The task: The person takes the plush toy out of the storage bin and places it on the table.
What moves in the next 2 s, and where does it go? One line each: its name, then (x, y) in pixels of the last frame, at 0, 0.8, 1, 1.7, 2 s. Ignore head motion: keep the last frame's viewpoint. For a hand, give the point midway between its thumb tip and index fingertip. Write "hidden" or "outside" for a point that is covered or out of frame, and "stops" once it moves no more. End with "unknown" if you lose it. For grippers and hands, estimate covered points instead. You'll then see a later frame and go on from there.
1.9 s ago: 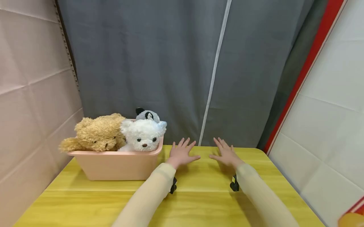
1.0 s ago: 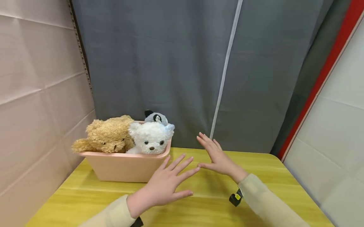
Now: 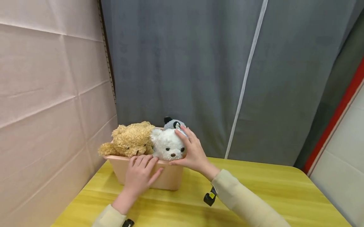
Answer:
white teddy bear: (168, 147) (166, 147) (166, 146) (169, 136) (177, 113)
right hand: (172, 149) (166, 147) (168, 145) (174, 120) (187, 90)

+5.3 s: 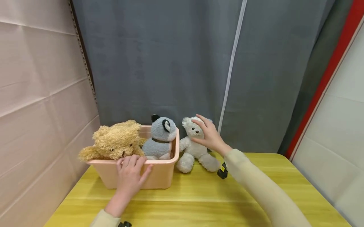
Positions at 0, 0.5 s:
right hand: (191, 131) (134, 143)

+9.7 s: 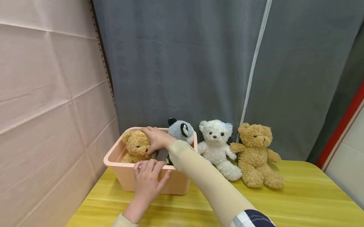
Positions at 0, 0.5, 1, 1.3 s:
brown teddy bear: (136, 148) (136, 146) (134, 137) (129, 125)
right hand: (141, 143) (141, 137) (140, 121) (138, 105)

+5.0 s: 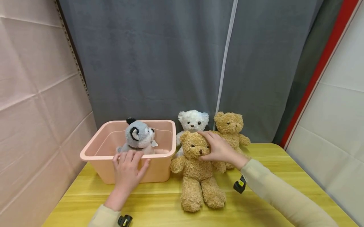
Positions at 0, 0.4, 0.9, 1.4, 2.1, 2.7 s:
right hand: (199, 145) (199, 145) (198, 145) (199, 145) (198, 142) (164, 118)

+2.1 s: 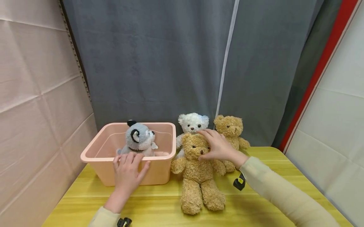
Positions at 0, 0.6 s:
right hand: (198, 145) (164, 120)

